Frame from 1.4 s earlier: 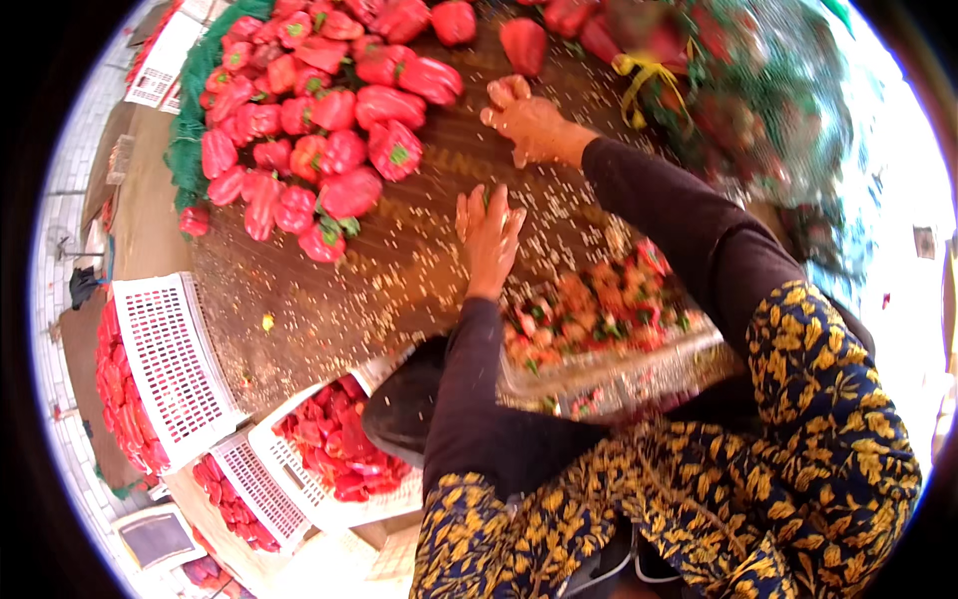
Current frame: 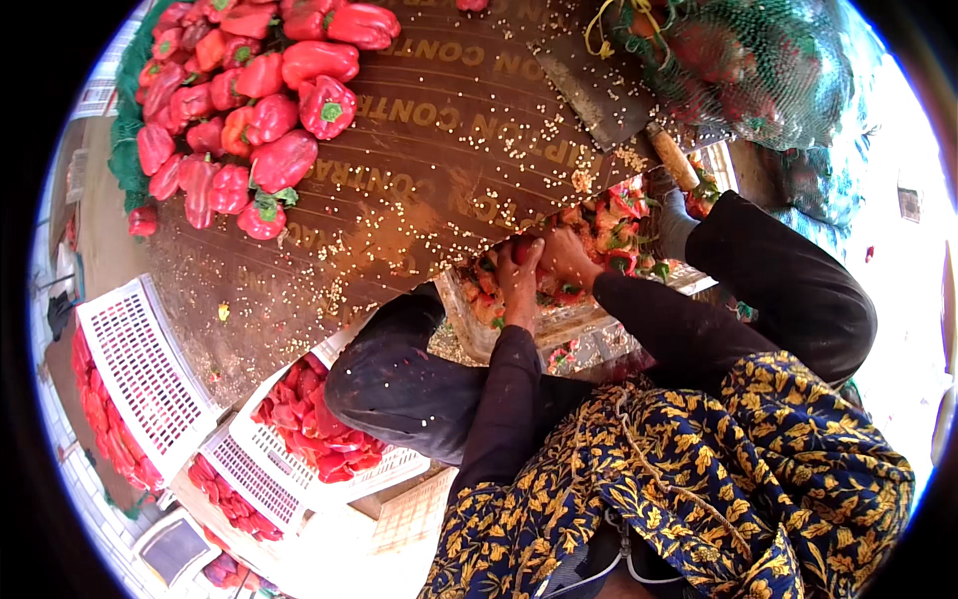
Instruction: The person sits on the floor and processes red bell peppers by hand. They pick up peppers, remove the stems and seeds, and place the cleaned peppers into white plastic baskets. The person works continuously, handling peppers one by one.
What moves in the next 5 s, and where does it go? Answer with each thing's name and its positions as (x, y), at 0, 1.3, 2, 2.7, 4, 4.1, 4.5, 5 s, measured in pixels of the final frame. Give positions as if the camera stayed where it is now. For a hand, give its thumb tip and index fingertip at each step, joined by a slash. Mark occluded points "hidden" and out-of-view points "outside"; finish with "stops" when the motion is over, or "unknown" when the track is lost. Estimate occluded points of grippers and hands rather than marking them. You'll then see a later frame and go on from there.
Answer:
red bell pepper: (525, 250) (614, 293) (493, 334) hidden hidden hidden hidden hidden
tapered red bell pepper: (473, 3) (473, 3) (473, 3) (473, 3) (525, 264) (526, 259) (541, 268) hidden
left hand: (536, 242)/(521, 236) (297, 447)/(265, 423) (421, 315)/(468, 298) (293, 393)/(281, 394) (524, 267)/(514, 234) (523, 256)/(508, 224) (516, 242)/(510, 234) (524, 232)/(498, 216)
right hand: (530, 253)/(529, 232) (615, 262)/(606, 254) (516, 319)/(514, 336) (521, 200)/(493, 161) (526, 259)/(526, 226) (521, 255)/(520, 226) (539, 272)/(531, 227) (517, 255)/(520, 232)

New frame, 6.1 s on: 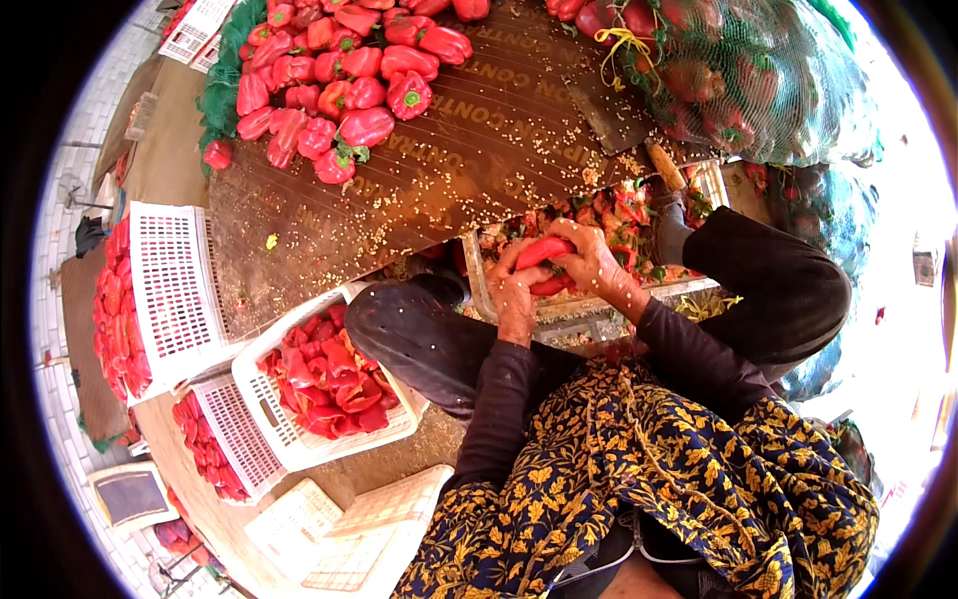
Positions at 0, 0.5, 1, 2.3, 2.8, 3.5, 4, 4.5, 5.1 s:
tapered red bell pepper: (545, 262) (516, 251) (509, 244) (499, 254) hidden hidden hidden hidden hidden
red bell pepper: (445, 45) (445, 45) (445, 45) (445, 45) (445, 45) (445, 45) (445, 45) (550, 176) (553, 207)
long red bell pepper: (409, 64) (409, 64) (409, 64) (409, 64) (409, 64) (409, 64) (436, 125) (472, 207) (464, 183)
blocky red bell pepper: (409, 96) (409, 96) (409, 96) (409, 96) (409, 96) (409, 96) (406, 145) (422, 246) (423, 233)
large red bell pepper: (409, 30) (409, 30) (409, 30) (409, 30) (409, 30) (409, 30) (433, 101) (455, 153) (451, 127)
squat red bell pepper: hidden hidden hidden hidden hidden hidden (464, 54) (547, 147) (530, 125)
long red bell pepper: hidden hidden hidden hidden hidden hidden (503, 59) (605, 119) (582, 107)
round red bell pepper: (361, 61) (361, 61) (361, 61) (361, 61) (361, 61) (361, 61) (370, 93) (374, 100) (380, 112)
left hand: (542, 275)/(537, 244) (506, 246)/(507, 236) (515, 251)/(497, 233) (496, 262)/(489, 257) (299, 326)/(279, 326) (323, 11)/(316, 26) (408, 17)/(405, 19) (465, 39)/(464, 34) (490, 262)/(471, 249)
right hand: (555, 257)/(551, 240) (556, 246)/(551, 237) (531, 246)/(521, 220) (517, 238)/(503, 227) (526, 15)/(536, 17) outside (411, 8)/(406, 6) (508, 48)/(502, 38) (519, 200)/(518, 163)

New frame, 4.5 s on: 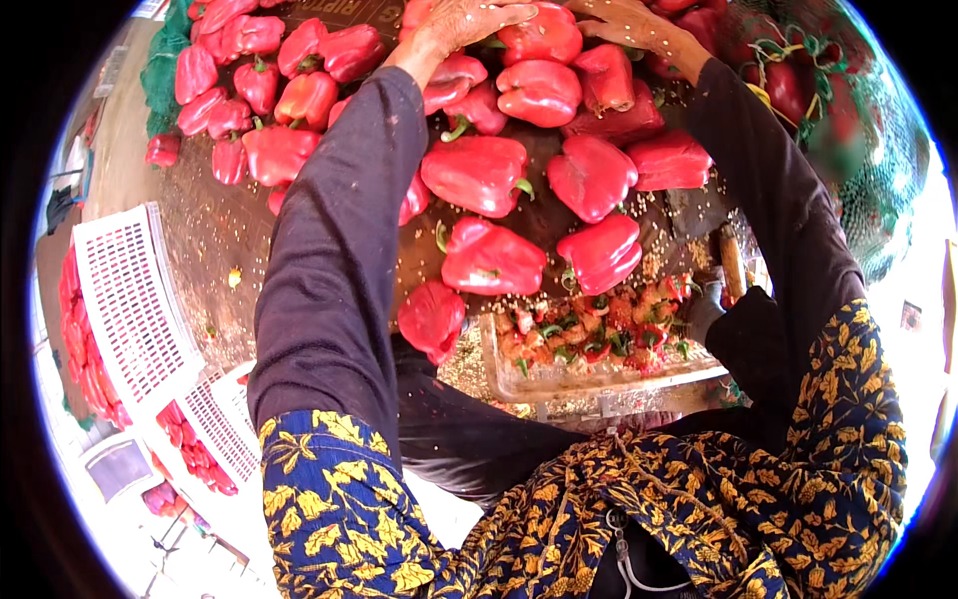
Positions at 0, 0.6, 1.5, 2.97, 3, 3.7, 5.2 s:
red bell pepper: (602, 252) (592, 277) (581, 307) (577, 375) (579, 378) (569, 392) hidden
round red bell pepper: (366, 99) (369, 121) stops
left hand: (522, 16)/(517, 4) (516, 361)/(495, 340) (581, 336)/(579, 276) (584, 382)/(573, 359) (583, 386)/(572, 361) (563, 388)/(551, 334) (282, 434)/(259, 436)
right hand: (573, 36)/(563, 16) (558, 275)/(568, 230) (579, 326)/(585, 283) (581, 358)/(578, 334) (581, 361)/(577, 336) (600, 390)/(597, 379) (556, 307)/(551, 274)

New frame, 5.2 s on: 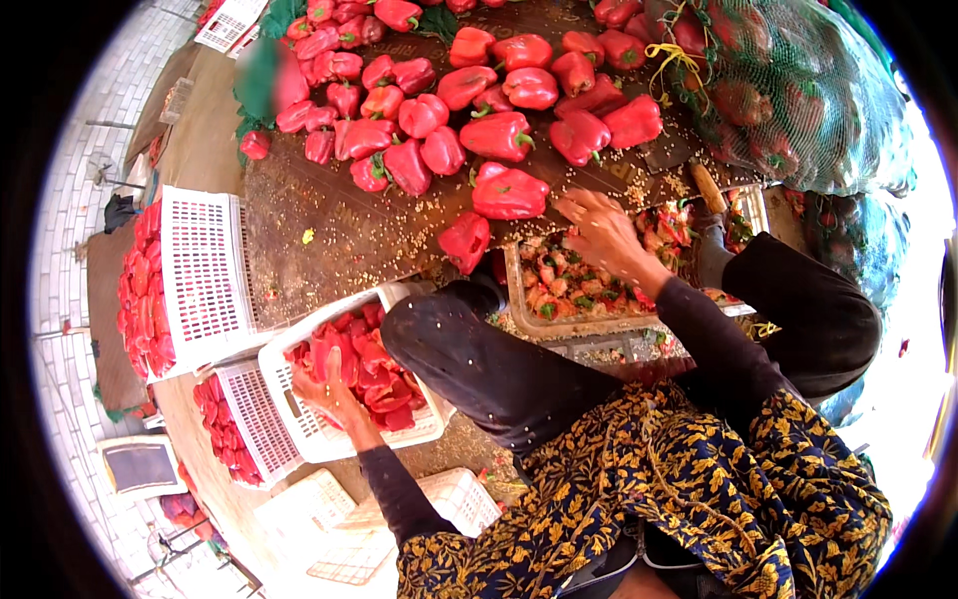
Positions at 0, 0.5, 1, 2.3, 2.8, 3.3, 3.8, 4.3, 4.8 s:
long red bell pepper: (510, 192) (556, 221) (612, 269) (611, 273) (640, 256) (593, 282) (552, 326) (532, 296) hidden
left hand: (322, 351)/(299, 354) (568, 223)/(535, 204) (618, 301)/(614, 244) (610, 296)/(609, 263) (557, 355)/(560, 322) (593, 299)/(572, 236) (540, 317)/(534, 283) (534, 268)/(517, 248) (345, 348)/(305, 361)
right hand: (572, 240)/(562, 207) (573, 263)/(575, 196) (610, 278)/(610, 238) (615, 276)/(619, 256) (647, 255)/(646, 247) (610, 257)/(626, 252) (592, 182)/(573, 151) (560, 318)/(541, 294) (609, 280)/(616, 270)

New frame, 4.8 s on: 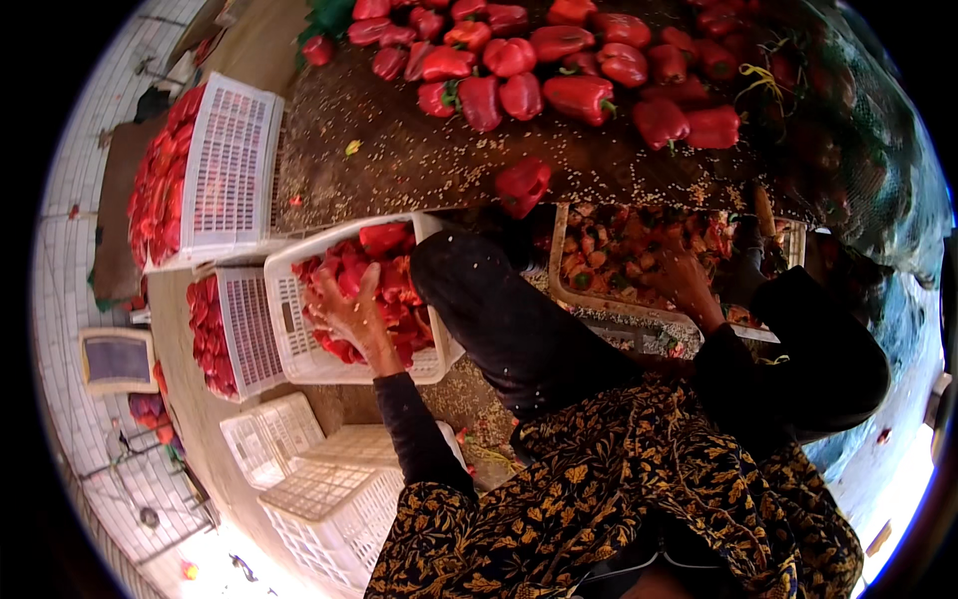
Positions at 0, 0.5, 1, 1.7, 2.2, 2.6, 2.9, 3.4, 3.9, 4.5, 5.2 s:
blocky red bell pepper: (522, 186) (572, 202) (621, 255) (624, 240) (637, 261) (613, 257) (593, 247) (575, 265) (586, 249) hidden hidden
squat red bell pepper: (660, 123) (660, 123) (660, 123) (660, 123) (660, 123) (660, 123) (660, 123) (660, 123) (660, 123) (660, 123) (642, 239)
left hand: (368, 269)/(321, 274) (570, 176)/(561, 161) (606, 234)/(611, 236) (643, 246)/(619, 216) (632, 281)/(631, 237) (612, 272)/(602, 240) (595, 256)/(581, 230) (587, 260)/(582, 233) (622, 270)/(594, 236) (356, 276)/(296, 273) (646, 267)/(648, 212)
right hand: (646, 270)/(655, 262) (615, 248)/(619, 214) (631, 257)/(635, 224) (628, 248)/(634, 221) (643, 254)/(639, 237) (684, 213)/(676, 211) (646, 179)/(661, 163) (589, 271)/(573, 219) (611, 272)/(605, 247) (659, 181)/(665, 143) (643, 238)/(638, 223)

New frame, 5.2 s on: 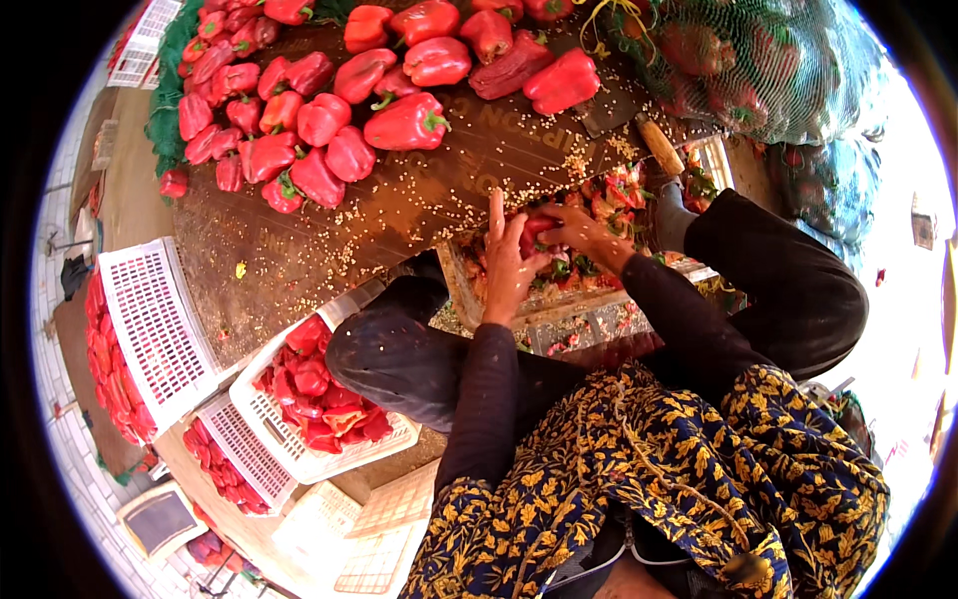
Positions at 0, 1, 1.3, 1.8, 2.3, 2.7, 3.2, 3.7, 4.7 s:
squat red bell pepper: (537, 235) (542, 246) (536, 256) (546, 265) (561, 224) (528, 263) (520, 272) hidden hidden
long red bell pepper: (561, 82) (561, 82) (561, 82) (561, 82) (561, 82) (561, 82) (561, 82) (561, 82) (532, 232)
left hand: (553, 262)/(529, 208) (553, 266)/(528, 216) (540, 249)/(529, 234) (550, 264)/(538, 244) (279, 355)/(269, 355) (565, 278)/(510, 241) (520, 273)/(501, 232) (376, 315)/(374, 316) (540, 271)/(511, 232)
right hand: (538, 234)/(528, 218) (542, 255)/(541, 217) (527, 252)/(540, 249) (549, 263)/(541, 248) (585, 213)/(561, 206) (548, 243)/(510, 246) (517, 280)/(513, 264) (561, 239)/(560, 213) (541, 261)/(522, 241)

